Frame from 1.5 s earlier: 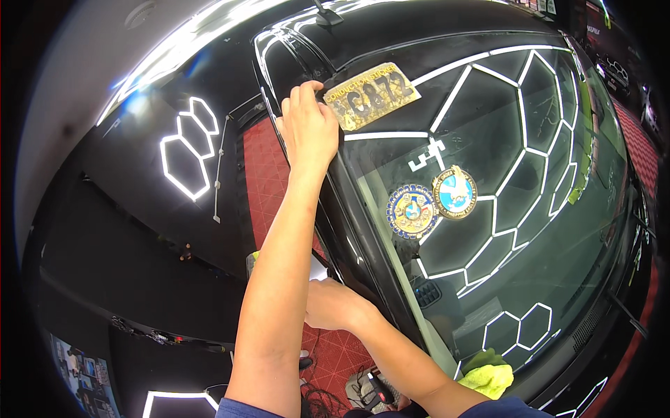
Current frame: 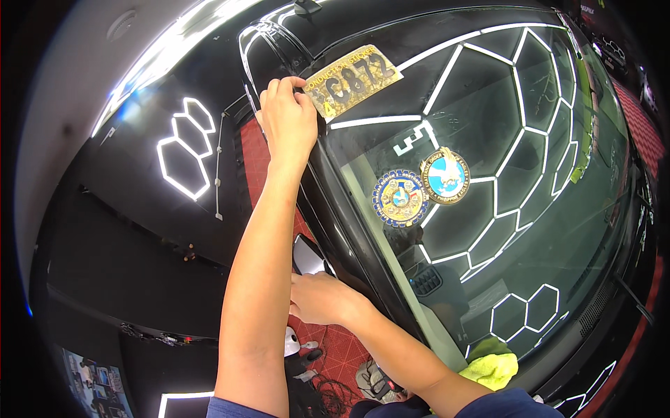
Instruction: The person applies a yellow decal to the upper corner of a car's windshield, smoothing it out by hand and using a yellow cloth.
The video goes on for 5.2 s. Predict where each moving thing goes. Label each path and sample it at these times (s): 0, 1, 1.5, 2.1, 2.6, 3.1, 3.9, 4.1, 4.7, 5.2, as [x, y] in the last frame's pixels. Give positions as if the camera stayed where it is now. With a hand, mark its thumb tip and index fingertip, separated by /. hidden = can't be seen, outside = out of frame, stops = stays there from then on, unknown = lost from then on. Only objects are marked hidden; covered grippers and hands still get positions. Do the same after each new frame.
yellow C872 decal: [353, 83] [351, 83] [354, 83] [356, 83] [358, 85] [354, 81] [320, 83] [323, 82] stops
left hand: [298, 93]/[300, 85] [296, 94]/[297, 84] [300, 96]/[303, 88] [302, 95]/[301, 86] [304, 97]/[307, 88] [300, 93]/[296, 80] [273, 95]/[275, 86] stops
right hand: [290, 310]/[285, 292] [290, 311]/[286, 293] [292, 312]/[286, 293] [295, 311]/[290, 292] [296, 313]/[290, 294] [289, 309]/[285, 293] [274, 301]/[268, 293] [272, 300]/[268, 293] [275, 303]/[272, 296] [283, 300]/[281, 297]

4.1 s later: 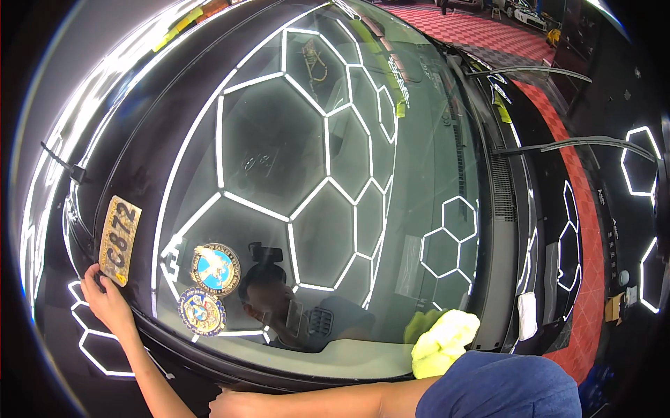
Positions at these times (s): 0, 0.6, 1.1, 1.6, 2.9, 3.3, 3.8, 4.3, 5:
yellow C872 decal: [119, 240] [119, 242] [121, 239] [123, 236] [138, 217] [124, 241] stops
left hand: [99, 279]/[94, 267] [99, 281]/[96, 272] [100, 279]/[97, 269] [101, 276]/[101, 269] [114, 254]/[111, 250] [103, 272]/[102, 274] [102, 269]/[103, 274] [104, 268]/[103, 271] [98, 267]/[96, 269]
right hand: outside outside outside/[239, 417] outside/[239, 416] [247, 412]/[233, 402] outside/[230, 417] outside outside/[236, 415] outside/[231, 415]

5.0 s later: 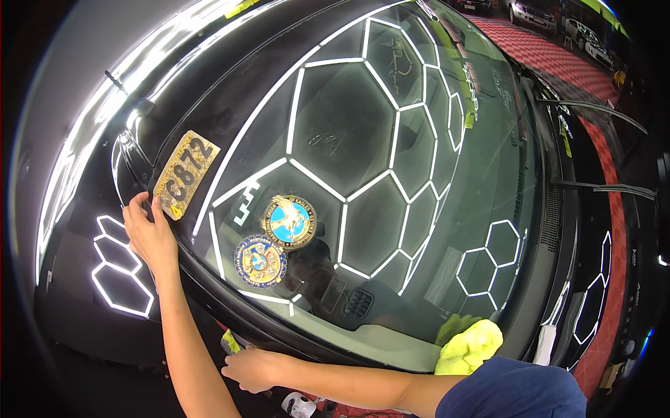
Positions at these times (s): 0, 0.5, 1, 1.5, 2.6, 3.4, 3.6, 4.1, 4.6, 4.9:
left hand: [150, 197]/[147, 199] [157, 195]/[154, 197] [156, 195]/[151, 200] [155, 198]/[150, 193] [158, 200]/[153, 201] [156, 209]/[153, 204] [162, 206]/[156, 202] [164, 207]/[161, 204] [159, 210]/[158, 203] [160, 210]/[158, 203]

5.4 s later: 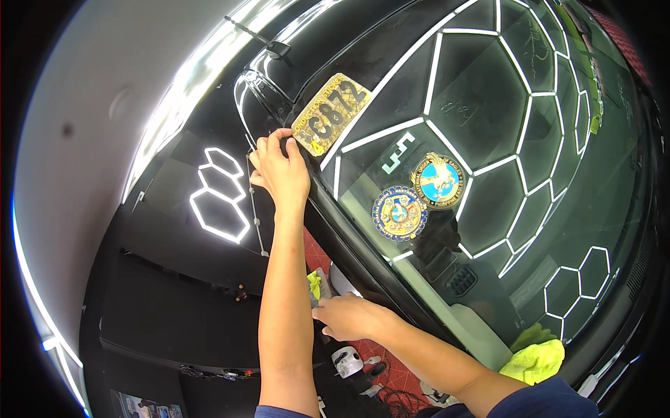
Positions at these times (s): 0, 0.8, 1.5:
left hand: [292, 142]/[290, 135] [279, 136]/[280, 140] [288, 136]/[282, 141]

